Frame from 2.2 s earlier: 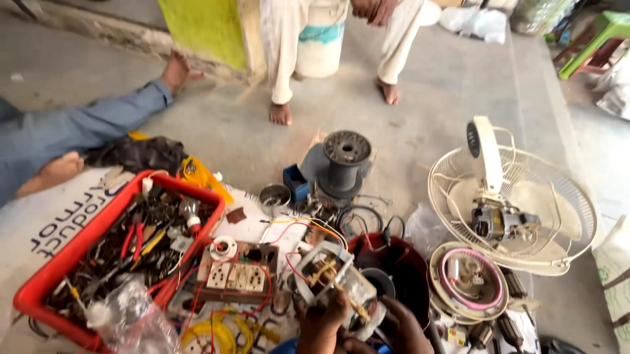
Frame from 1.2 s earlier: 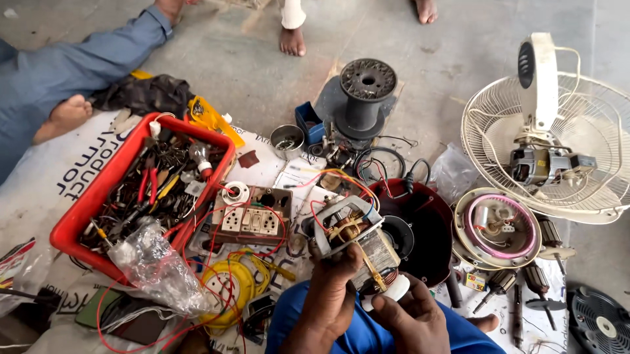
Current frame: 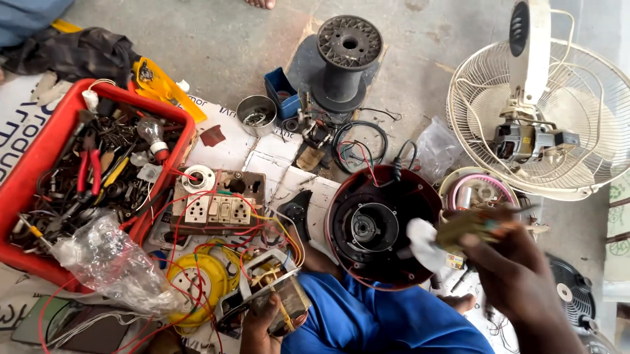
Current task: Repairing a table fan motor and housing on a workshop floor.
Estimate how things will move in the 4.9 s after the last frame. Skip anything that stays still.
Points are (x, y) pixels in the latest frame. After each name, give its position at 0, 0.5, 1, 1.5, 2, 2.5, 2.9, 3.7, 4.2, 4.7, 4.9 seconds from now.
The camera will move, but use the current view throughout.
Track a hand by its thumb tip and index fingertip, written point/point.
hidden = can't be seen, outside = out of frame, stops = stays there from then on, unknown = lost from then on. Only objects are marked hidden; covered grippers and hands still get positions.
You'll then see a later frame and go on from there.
metal motor frame with coils and wires: (276, 291) (276, 282) (283, 277) (285, 275) (287, 275) (284, 280) (308, 257) (404, 251) (382, 231) (446, 331) (446, 292)
motor rotor with white impeller: (463, 232) (386, 206) (388, 206) (388, 206) (377, 217) (371, 221) (368, 231) stops
left hand: (277, 294)/(277, 280) (273, 284)/(282, 274) (280, 281)/(287, 271) (284, 278)/(288, 265) (284, 280)/(291, 266) (281, 286)/(287, 272) (320, 307)/(316, 254) (404, 293)/(398, 209) (391, 270)/(383, 203) outside/(447, 289) (386, 315)/(381, 246)
right hand: (478, 236)/(476, 210) (377, 220)/(395, 197) (377, 217)/(394, 196) (379, 216)/(396, 196) (377, 230)/(383, 208) (369, 218)/(387, 219) (416, 237)/(405, 196) (483, 301)/(469, 257) outside/(460, 307) outside/(477, 289) (483, 330)/(474, 257)

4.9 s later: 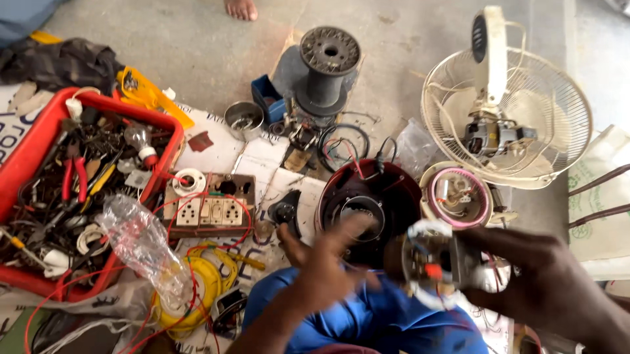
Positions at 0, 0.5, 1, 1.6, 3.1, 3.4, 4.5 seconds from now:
metal motor frame with coils and wires: (433, 264) (385, 210) (372, 207) (371, 209) (365, 211) (365, 216) (361, 218)
round dark red motor housing: (370, 211) (370, 211) (376, 217) stops
left hand: (381, 290)/(373, 227) (330, 248)/(328, 235) (333, 242)/(333, 232) (336, 242)/(333, 231) (347, 241)/(332, 219) (345, 244)/(330, 221) (345, 250)/(340, 227)
right hand: (467, 294)/(456, 230) (400, 227)/(398, 183) (387, 222)/(379, 184) (384, 222)/(379, 186) (379, 229)/(373, 192) (374, 232)/(370, 192) (364, 231)/(360, 195)

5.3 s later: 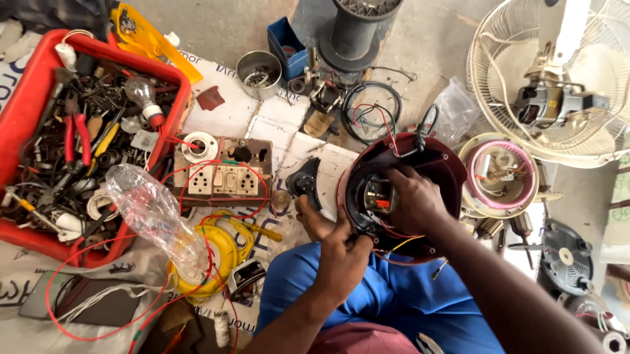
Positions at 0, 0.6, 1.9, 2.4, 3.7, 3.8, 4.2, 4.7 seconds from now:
metal motor frame with coils and wires: (382, 197) (380, 213) (386, 212) (386, 194) (387, 192) (387, 187) (403, 171) (427, 136)
round dark red motor housing: (402, 199) (397, 220) (398, 208) (399, 196) (405, 198) (407, 193) (422, 169) (432, 140)
left hand: (369, 237)/(355, 204) (362, 252)/(362, 233) (364, 262)/(354, 224) (368, 230)/(356, 197) (369, 221)/(357, 190) (368, 216)/(356, 181) (393, 156)/(366, 135) (401, 106)/(381, 98)
right hand: (384, 216)/(383, 172) (381, 233)/(393, 180) (383, 213)/(388, 192) (389, 225)/(392, 173) (381, 210)/(388, 171) (383, 210)/(390, 171) (405, 186)/(402, 152) (477, 111)/(477, 103)

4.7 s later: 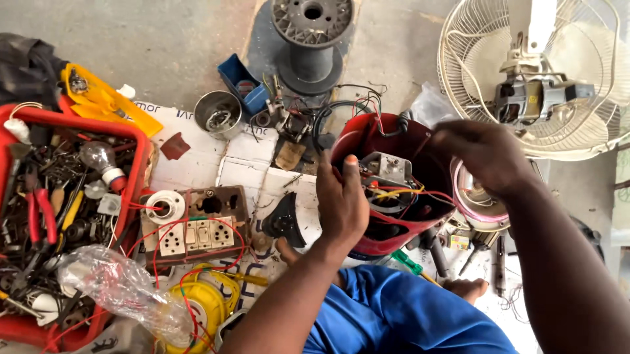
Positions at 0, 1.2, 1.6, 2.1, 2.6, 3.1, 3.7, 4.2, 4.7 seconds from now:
metal motor frame with coils and wires: (386, 182) (385, 238) (383, 241) (378, 232) (378, 232) (379, 230) (373, 234) (352, 233) (357, 235)
round dark red motor housing: (392, 185) (389, 242) (386, 244) (380, 233) (380, 233) (388, 231) (383, 236) (376, 235) (382, 240)
left hand: (352, 156)/(334, 146) (380, 252)/(373, 213) (378, 262)/(374, 218) (365, 248)/(366, 213) (367, 258)/(364, 211) (360, 248)/(371, 209) (347, 224)/(321, 195) (325, 232)/(319, 201) (329, 238)/(327, 204)
right hand: (435, 146)/(437, 134) (407, 241)/(405, 211) (407, 234)/(404, 205) (419, 231)/(413, 206) (412, 231)/(418, 199) (388, 258)/(390, 211) (383, 256)/(386, 208) (353, 251)/(352, 205) (367, 255)/(356, 215)

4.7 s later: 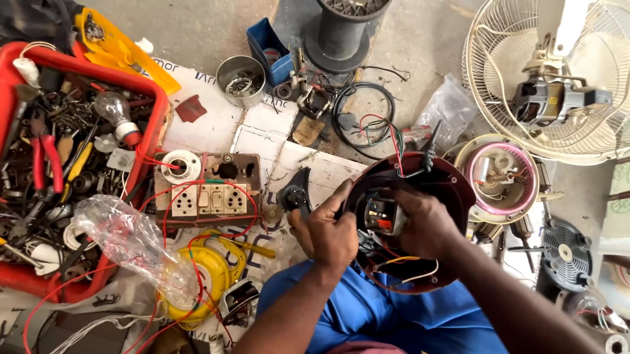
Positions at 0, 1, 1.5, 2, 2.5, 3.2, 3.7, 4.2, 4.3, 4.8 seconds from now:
left hand: (352, 216)/(353, 181) (351, 192)/(347, 168) (338, 214)/(333, 177) (343, 217)/(340, 178) (345, 214)/(340, 173) (345, 211)/(346, 171) (356, 204)/(354, 174) (350, 207)/(349, 171) stops
right hand: (390, 237)/(383, 195) (375, 229)/(387, 193) (369, 229)/(379, 188) (372, 230)/(381, 192) (371, 222)/(383, 195) (383, 234)/(391, 196) (380, 227)/(393, 194) (384, 231)/(394, 192) (379, 227)/(395, 193) (378, 228)/(397, 195)

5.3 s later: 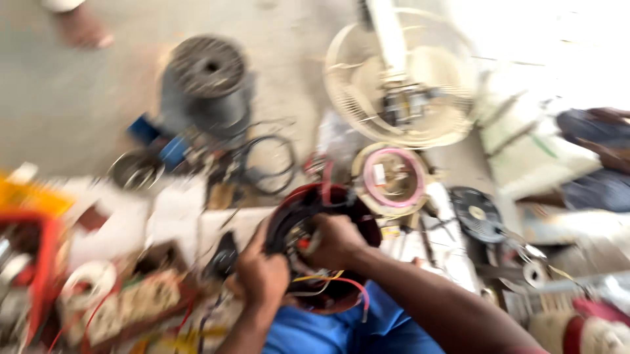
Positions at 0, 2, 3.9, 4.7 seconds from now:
metal motor frame with coils and wires: (303, 241) (308, 250) (316, 243) (324, 239)
round dark red motor housing: (323, 248) (319, 239) (318, 228) (325, 241)
left hand: (267, 251)/(265, 215) (256, 230)/(243, 222) (268, 193)/(278, 206) (280, 187)/(280, 199)
right hand: (300, 255)/(309, 227) (310, 241)/(327, 241) (345, 200)/(323, 218) (358, 184)/(325, 209)

